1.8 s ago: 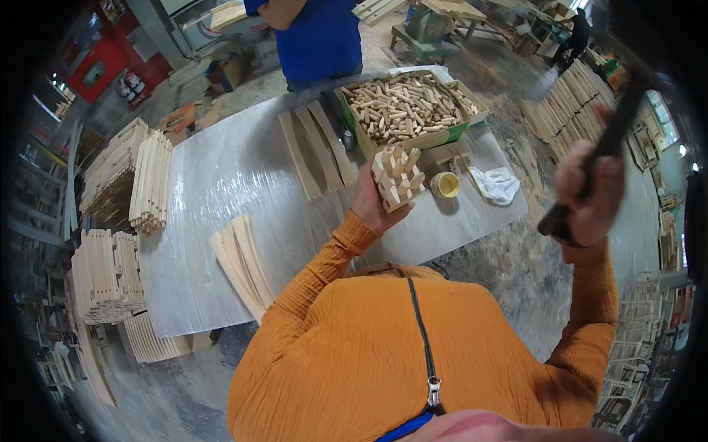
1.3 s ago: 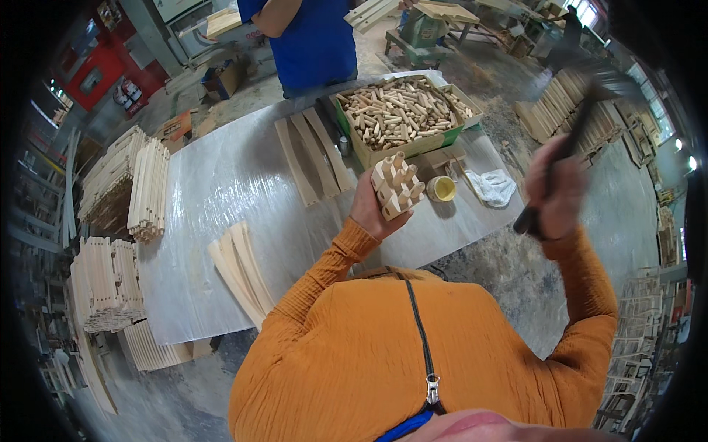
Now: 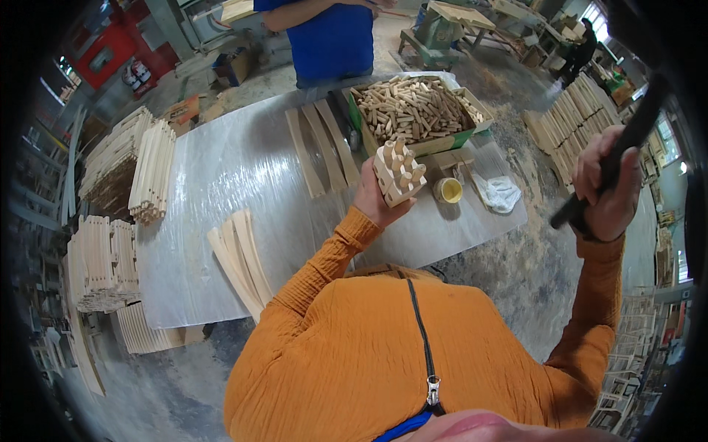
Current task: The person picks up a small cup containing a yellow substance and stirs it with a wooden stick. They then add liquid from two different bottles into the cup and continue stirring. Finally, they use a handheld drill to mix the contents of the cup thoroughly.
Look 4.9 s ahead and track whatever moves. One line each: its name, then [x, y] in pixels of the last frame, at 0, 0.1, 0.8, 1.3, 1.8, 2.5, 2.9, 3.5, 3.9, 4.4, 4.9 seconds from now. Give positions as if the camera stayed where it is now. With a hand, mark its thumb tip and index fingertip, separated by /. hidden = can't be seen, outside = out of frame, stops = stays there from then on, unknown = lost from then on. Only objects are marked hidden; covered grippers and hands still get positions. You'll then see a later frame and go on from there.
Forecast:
metal hammer with black handle: [636, 130] [528, 142] [583, 115] [615, 101] [598, 91] [461, 133] [469, 149] [497, 115] [492, 137] [514, 171] [448, 235]
bundle of curved wooden slats with dowels: [398, 173] [406, 173] [408, 178] [406, 175] [405, 174] [402, 172] [407, 169] [405, 171] [400, 172] [398, 174] [341, 195]
left hand: [411, 201]/[384, 155] [415, 201]/[389, 156] [416, 205]/[393, 160] [417, 203]/[392, 157] [417, 204]/[389, 157] [413, 204]/[385, 159] [418, 193]/[392, 150] [415, 196]/[390, 154] [411, 195]/[387, 152] [412, 202]/[384, 157] [370, 207]/[349, 185]
right hand: [612, 155]/[583, 152] [525, 192]/[522, 190] [580, 165]/[573, 157] [602, 137]/[582, 138] [557, 129]/[545, 127] [487, 176]/[489, 172] [501, 175]/[510, 165] [517, 170]/[518, 167] [516, 189]/[519, 181] [506, 203]/[512, 201] [454, 250]/[459, 245]

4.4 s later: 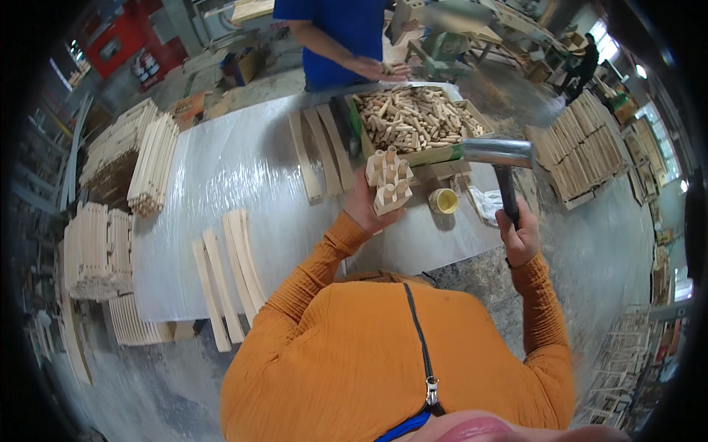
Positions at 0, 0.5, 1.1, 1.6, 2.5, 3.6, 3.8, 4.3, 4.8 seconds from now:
metal hammer with black handle: [506, 182] [439, 246] hidden hidden hidden hidden hidden [416, 230] [414, 232]
bundle of curved wooden slats with dowels: [389, 182] [333, 202] [344, 229] [324, 212] [183, 169] [165, 166] stops
left hand: [402, 211]/[377, 165] [361, 214]/[342, 192] [345, 231]/[342, 211] [288, 212]/[317, 184] [179, 259]/[165, 261] [178, 259]/[164, 260] [177, 258]/[162, 259] [198, 214]/[183, 212] [393, 242]/[391, 229]
right hand: [497, 214]/[503, 213] [445, 261]/[450, 256] [401, 236]/[379, 217] [379, 221]/[357, 235] [180, 159]/[184, 165] [220, 224]/[219, 220] [259, 233]/[258, 229] [353, 240]/[351, 232] [431, 255]/[435, 242]

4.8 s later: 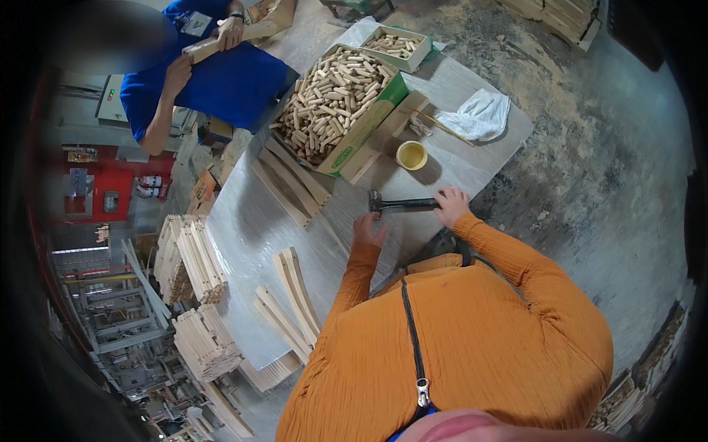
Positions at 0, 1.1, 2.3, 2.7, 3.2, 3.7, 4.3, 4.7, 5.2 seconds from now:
small cup of yellow glue on a wooden base: [412, 156] [412, 156] [577, 117] [647, 160] [681, 222] hidden hidden hidden hidden
left hand: [386, 226]/[378, 215] [377, 154]/[384, 157] [569, 97]/[578, 102] [650, 143]/[650, 157] [686, 208]/[684, 220] unknown
right hand: [438, 211]/[435, 195] [493, 245]/[495, 236] [609, 265]/[607, 264] [606, 310]/[603, 311] [621, 298]/[617, 300] [668, 282]/[666, 283] [673, 289]/[671, 290] unknown

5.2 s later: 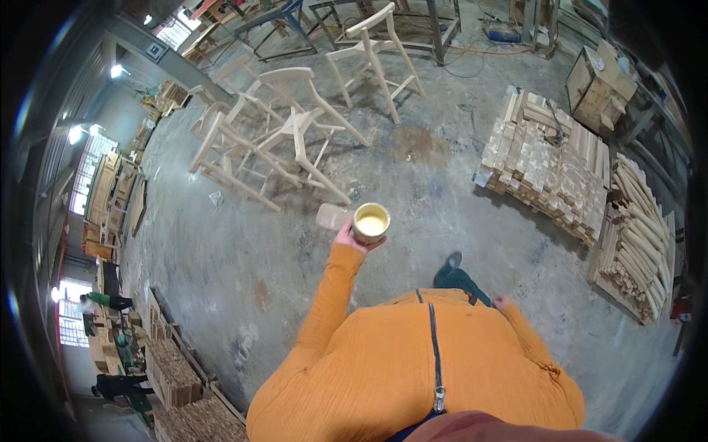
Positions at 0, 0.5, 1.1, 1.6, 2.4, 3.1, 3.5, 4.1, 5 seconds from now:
small cup of yellow glue on a wooden base: [371, 223] [388, 132] [409, 48] [454, 21] outside [543, 6] [559, 14] [595, 26] [590, 6]
flat wooden stirring stick: hidden hidden hidden hidden hidden [635, 76] [639, 78] [632, 75] [599, 4]
left hand: [351, 217]/[365, 213] [369, 124]/[384, 122] [398, 41]/[403, 42] [446, 11]/[454, 19] outside outside/[544, 4] [557, 6]/[560, 11] [593, 19]/[598, 26] outside/[593, 4]
right hand: [492, 301]/[492, 304] [504, 168]/[505, 172] [491, 124]/[490, 128] [515, 78]/[516, 83] [543, 67]/[544, 72] [626, 71]/[627, 81] [643, 78]/[645, 83] [627, 72]/[628, 77] [604, 8]/[602, 5]

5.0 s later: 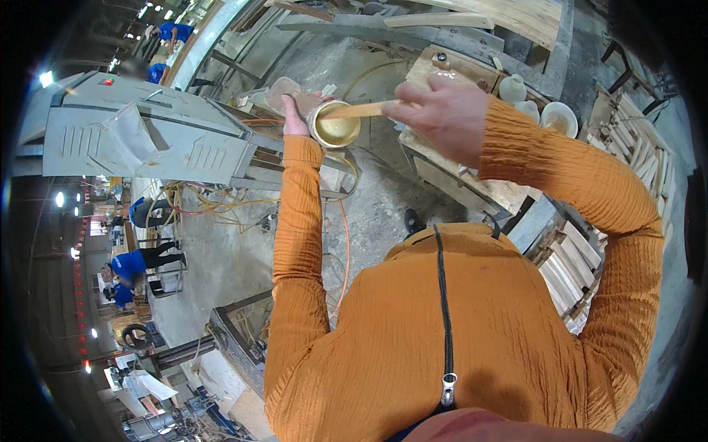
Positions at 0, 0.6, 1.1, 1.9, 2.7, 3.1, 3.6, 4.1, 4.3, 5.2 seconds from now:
small cup of yellow glue on a wooden base: [334, 124] [341, 139] [311, 123] [293, 123] [287, 139] [304, 142] [315, 141] [285, 128] [277, 108] [280, 110]
flat wooden stirring stick: [371, 109] [353, 130] [337, 115] [330, 124] [333, 138] [349, 151] [340, 140] [343, 128] [348, 119] [319, 110]
left hand: [281, 99]/[320, 95] [294, 89]/[322, 91] [248, 97]/[290, 89] [230, 110]/[270, 93] [224, 128]/[263, 111] [258, 108]/[287, 114] [293, 92]/[310, 109] [212, 120]/[261, 92] [193, 119]/[240, 76] [207, 97]/[254, 73]
right hand: [425, 119]/[396, 108] [398, 102]/[381, 104] [400, 113]/[375, 114] [388, 139]/[363, 139] [384, 156]/[363, 154] [395, 162]/[382, 161] [376, 151]/[375, 148] [390, 126]/[372, 120] [392, 121]/[370, 109] [357, 124]/[372, 100]

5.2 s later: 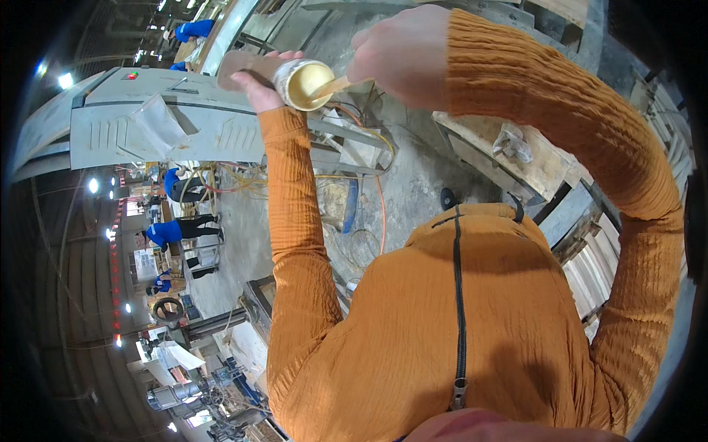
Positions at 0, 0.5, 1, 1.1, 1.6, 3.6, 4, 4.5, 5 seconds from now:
small cup of yellow glue on a wooden base: [305, 85] [294, 85] [304, 92] [302, 94] [307, 99] [305, 90] [278, 73] [265, 52] [272, 41]
flat wooden stirring stick: [337, 85] [335, 93] [345, 85] [348, 90] [347, 99] [361, 81] [361, 95] [353, 102] [342, 107]
left hand: [231, 77]/[276, 51] [223, 95]/[261, 65] [233, 98]/[269, 70] [233, 100]/[269, 70] [238, 104]/[277, 77] [231, 95]/[272, 63] [195, 105]/[240, 48] [171, 98]/[210, 33] [193, 99]/[207, 45]
right hand: [372, 98]/[389, 73] [384, 113]/[366, 102] [397, 96]/[373, 89] [397, 101]/[374, 96] [399, 113]/[377, 107] [424, 96]/[380, 80] [412, 115]/[382, 91] [404, 120]/[376, 95] [392, 133]/[366, 109]

